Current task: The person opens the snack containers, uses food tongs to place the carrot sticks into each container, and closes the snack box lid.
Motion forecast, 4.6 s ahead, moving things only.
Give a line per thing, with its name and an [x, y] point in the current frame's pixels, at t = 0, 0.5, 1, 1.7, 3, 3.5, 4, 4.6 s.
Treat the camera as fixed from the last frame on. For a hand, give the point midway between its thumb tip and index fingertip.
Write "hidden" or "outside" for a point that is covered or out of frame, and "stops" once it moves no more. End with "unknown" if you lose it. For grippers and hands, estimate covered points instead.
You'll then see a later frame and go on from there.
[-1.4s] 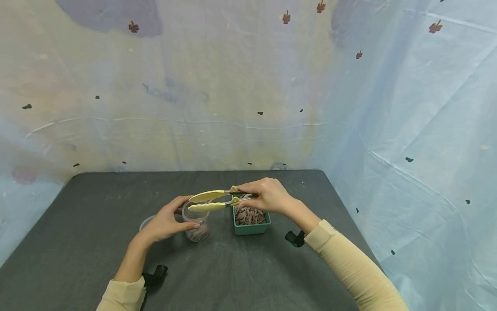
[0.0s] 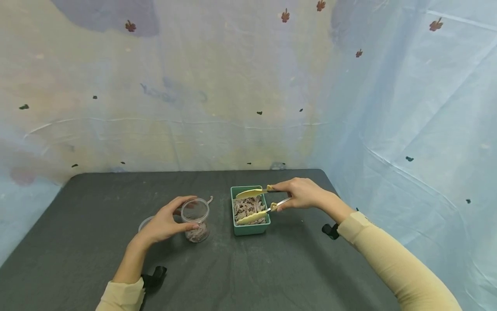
yellow food tongs: [266, 201] [262, 201] [262, 200] [264, 200] [272, 196] [274, 193] [271, 190] [255, 186]
bunch of brownish snack sticks: hidden hidden [247, 205] [246, 205] [249, 197] [250, 193] [246, 189] [225, 188]
right hand: [270, 200] [265, 200] [265, 199] [269, 201] [280, 198] [281, 195] [278, 191] [263, 188]

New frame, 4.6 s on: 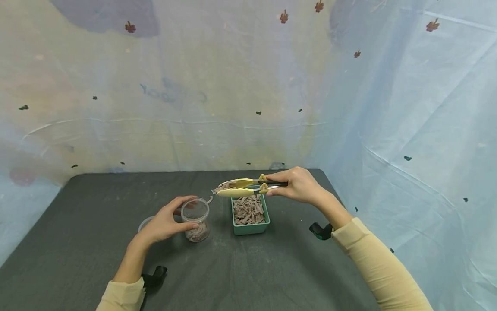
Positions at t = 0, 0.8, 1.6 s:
yellow food tongs: [255, 186] [228, 190] [215, 193]
bunch of brownish snack sticks: [225, 187] [201, 199] [196, 204]
right hand: [263, 187] [236, 190] [218, 192]

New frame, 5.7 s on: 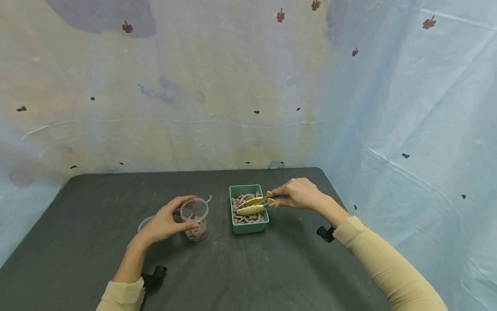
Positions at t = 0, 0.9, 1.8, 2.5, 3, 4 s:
yellow food tongs: [264, 202] [268, 197] [266, 188] [245, 184] [227, 189] [225, 201]
bunch of brownish snack sticks: [248, 206] [250, 198] [246, 190] [220, 186] [201, 190] [200, 201]
right hand: [270, 202] [276, 199] [274, 192] [254, 188] [236, 192] [233, 202]

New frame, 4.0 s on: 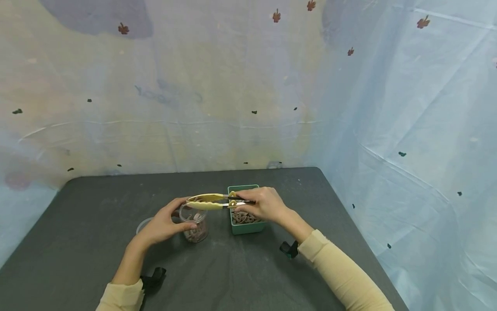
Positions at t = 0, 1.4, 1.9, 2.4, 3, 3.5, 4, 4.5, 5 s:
yellow food tongs: [224, 201] [217, 198] [223, 196] [249, 186] [265, 195] [259, 199] stops
right hand: [232, 203] [223, 197] [231, 196] [256, 186] [270, 192] [263, 196] [259, 197] stops

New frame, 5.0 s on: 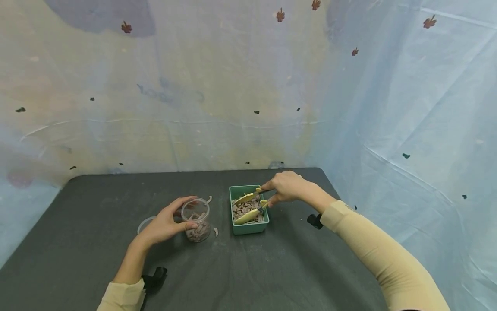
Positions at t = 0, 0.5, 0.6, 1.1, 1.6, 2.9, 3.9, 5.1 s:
yellow food tongs: [259, 200] [258, 200] [258, 200] [260, 200] [261, 201] [268, 193] [265, 187] [227, 191]
bunch of brownish snack sticks: hidden [245, 207] [245, 207] [245, 206] [245, 206] [247, 193] [244, 188] [201, 194]
right hand: [261, 199] [261, 198] [262, 198] [264, 199] [268, 201] [277, 196] [274, 191] [237, 193]

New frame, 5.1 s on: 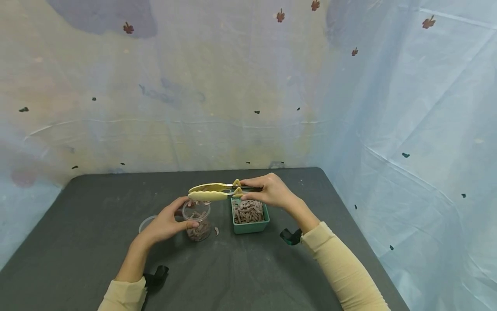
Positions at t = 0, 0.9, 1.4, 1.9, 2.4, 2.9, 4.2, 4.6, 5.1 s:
yellow food tongs: [228, 190] [222, 200] [224, 199] [246, 191] [269, 199] [266, 200] [258, 199] [259, 200] [262, 200]
bunch of brownish snack sticks: [202, 194] [199, 203] hidden hidden hidden hidden hidden hidden hidden
right hand: [238, 192] [231, 199] [233, 199] [254, 194] [275, 199] [271, 199] [263, 197] [264, 198] [268, 199]

